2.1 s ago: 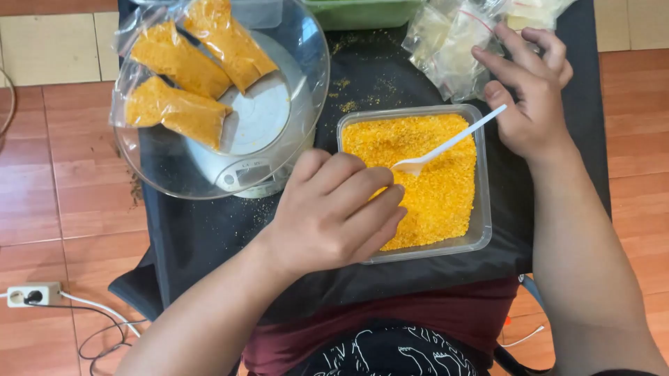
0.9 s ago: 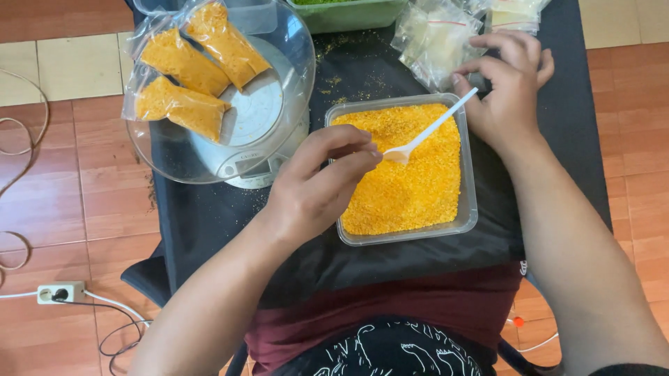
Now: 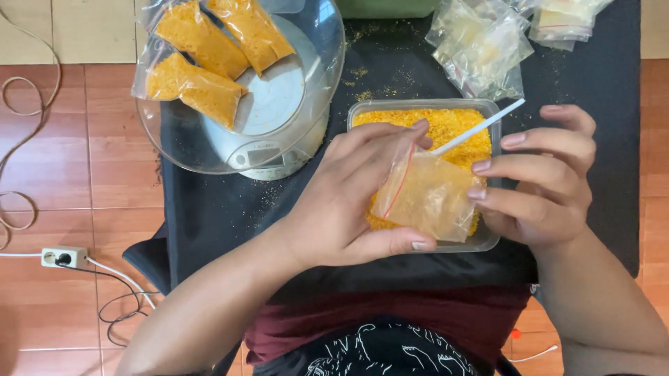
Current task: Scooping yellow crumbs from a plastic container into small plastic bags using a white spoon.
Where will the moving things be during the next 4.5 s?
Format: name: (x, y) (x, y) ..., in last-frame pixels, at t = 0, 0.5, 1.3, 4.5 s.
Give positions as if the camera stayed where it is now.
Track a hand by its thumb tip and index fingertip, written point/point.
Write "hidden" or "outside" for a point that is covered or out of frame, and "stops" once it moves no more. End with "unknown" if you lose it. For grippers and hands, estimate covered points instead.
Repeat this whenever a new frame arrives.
small clear zip bag with red seal: (429, 194) (445, 201) (405, 217) (414, 221)
left hand: (428, 247)/(420, 137) (436, 264)/(442, 156) (403, 225)/(416, 190) (419, 223)/(431, 203)
right hand: (486, 197)/(475, 193) (440, 216)/(446, 216) (518, 131)/(547, 68) unknown

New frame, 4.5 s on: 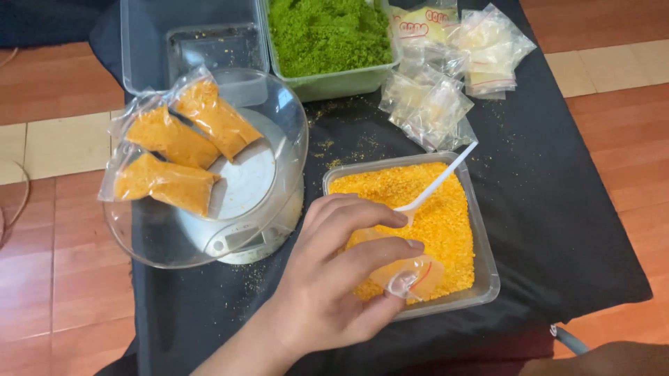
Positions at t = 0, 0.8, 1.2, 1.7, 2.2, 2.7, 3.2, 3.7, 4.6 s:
white plastic spoon: (437, 183) (437, 183) (437, 183) (437, 183) (465, 179) (418, 188) (505, 168) (427, 182) (465, 174)
small clear zip bag with red seal: (402, 274) (391, 279) (385, 285) (369, 262) (329, 239) (333, 246) (328, 240) (341, 245) (339, 240)
left hand: (408, 275)/(416, 251) (391, 277)/(403, 251) (386, 283)/(389, 253) (374, 271)/(371, 234) (341, 250)/(316, 200) (357, 278)/(330, 201) (353, 287)/(332, 196) (367, 292)/(344, 203) (365, 282)/(342, 196)

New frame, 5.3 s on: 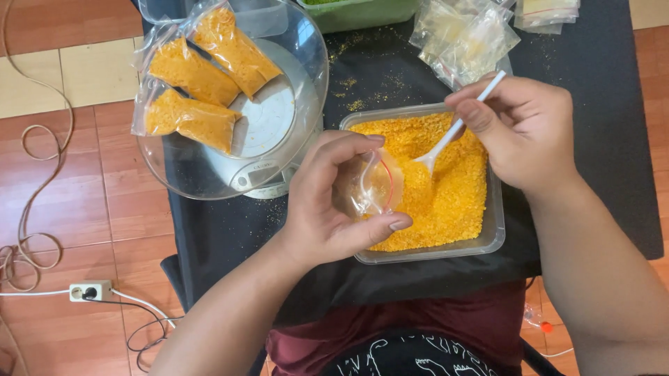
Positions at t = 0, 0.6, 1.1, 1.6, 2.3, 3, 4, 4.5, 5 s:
white plastic spoon: (450, 135) (481, 109) (443, 136) (492, 137) (460, 129) (446, 137) (467, 122) stops
left hand: (405, 220)/(374, 146) (397, 218)/(371, 143) (406, 223)/(379, 151) (392, 212)/(370, 144) (395, 210)/(372, 143) (392, 210)/(375, 140) stops
right hand: (458, 105)/(450, 102) (520, 72)/(502, 70) (452, 108)/(443, 112) (529, 115)/(510, 111) (473, 105)/(467, 112) (452, 108)/(447, 138) (499, 73)/(479, 107) (500, 71)/(476, 98) (504, 71)/(485, 113)

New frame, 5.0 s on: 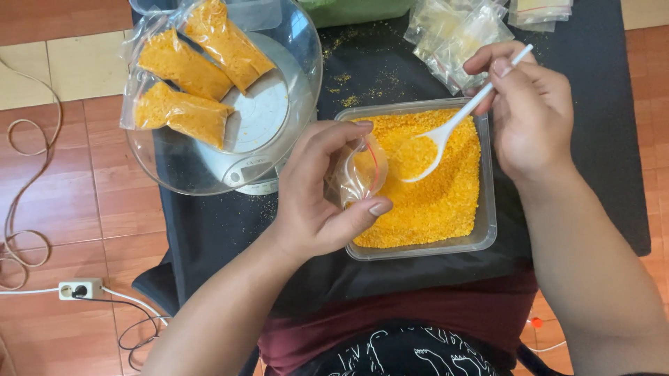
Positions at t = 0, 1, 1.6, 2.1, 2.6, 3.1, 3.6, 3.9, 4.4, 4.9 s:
white plastic spoon: (464, 113) (465, 109) (460, 112) (459, 109) (463, 107) (447, 140) (434, 143) (473, 118) stops
left hand: (384, 200)/(365, 130) (383, 200)/(362, 129) (383, 196)/(363, 128) (383, 195)/(363, 128) (384, 193)/(363, 127) (387, 190)/(366, 127) (386, 189)/(366, 126) (383, 217)/(363, 124) (389, 180)/(355, 103) (394, 186)/(372, 124)
right hand: (499, 64)/(481, 108) (503, 63)/(486, 104) (494, 65)/(479, 106) (497, 65)/(479, 106) (506, 62)/(479, 104) (473, 100)/(468, 132) (445, 111)/(438, 133) (501, 77)/(489, 108) stops

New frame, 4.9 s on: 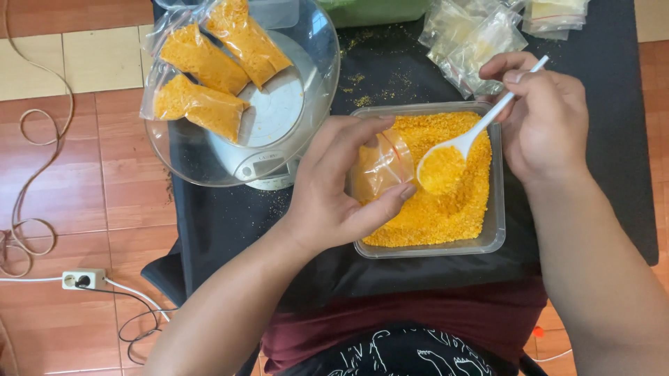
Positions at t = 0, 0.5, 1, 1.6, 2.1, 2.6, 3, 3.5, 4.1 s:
white plastic spoon: (482, 124) (480, 121) (478, 120) (480, 121) (471, 121) (464, 123) (471, 122) (478, 119) (488, 117)
left hand: (408, 186)/(388, 124) (407, 183)/(387, 120) (406, 182)/(382, 112) (406, 183)/(385, 116) (406, 186)/(381, 111) (402, 183)/(384, 123) (405, 184)/(385, 127) stops
right hand: (509, 84)/(505, 117) (509, 85)/(507, 117) (506, 81)/(497, 108) (505, 84)/(499, 115) (500, 82)/(492, 111) (492, 81)/(478, 106) (499, 79)/(489, 112) (507, 81)/(502, 113) (540, 80)/(507, 111)

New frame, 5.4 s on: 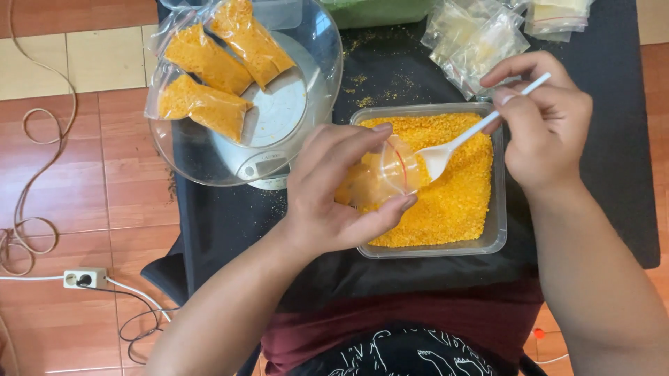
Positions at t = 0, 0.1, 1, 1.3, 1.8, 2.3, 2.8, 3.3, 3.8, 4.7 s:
white plastic spoon: (470, 133) (486, 124) (457, 168) (515, 146) (452, 151) (512, 109) (472, 159) (480, 128) (500, 111) (523, 140)
left hand: (410, 194)/(383, 134) (412, 190)/(389, 135) (414, 184)/(401, 136) stops
right hand: (503, 91)/(485, 116) (523, 86)/(503, 112) (485, 162)/(458, 159) (579, 137)/(535, 143) (466, 116)/(461, 137) (559, 75)/(534, 107) (515, 152)/(474, 146) (505, 99)/(492, 114) (549, 71)/(528, 84) (584, 125)/(539, 127)

